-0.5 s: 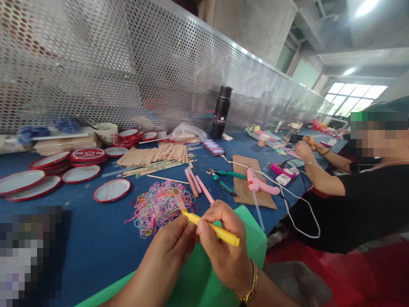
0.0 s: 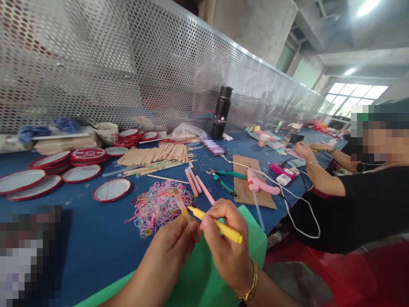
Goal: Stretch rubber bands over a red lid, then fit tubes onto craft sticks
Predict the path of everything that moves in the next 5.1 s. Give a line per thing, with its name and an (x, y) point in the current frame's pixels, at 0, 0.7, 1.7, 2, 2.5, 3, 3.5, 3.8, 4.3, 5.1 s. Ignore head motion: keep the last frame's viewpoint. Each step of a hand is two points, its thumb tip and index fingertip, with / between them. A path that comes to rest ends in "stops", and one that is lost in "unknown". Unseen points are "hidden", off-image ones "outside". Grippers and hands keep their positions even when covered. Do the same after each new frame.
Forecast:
yellow marker: (216, 224) (214, 225) (213, 228) (216, 223) (220, 216) (220, 215) (213, 220) (210, 222) stops
left hand: (207, 220)/(198, 239) (206, 220)/(198, 238) (208, 219)/(199, 238) (206, 217)/(194, 240) (198, 213)/(199, 234) (192, 206)/(194, 230) (199, 213)/(195, 236) stops
right hand: (206, 219)/(209, 225) (205, 220)/(208, 226) (204, 222)/(208, 229) (208, 217)/(209, 222) (210, 212)/(202, 209) (215, 209)/(206, 198) (202, 211)/(202, 224) stops

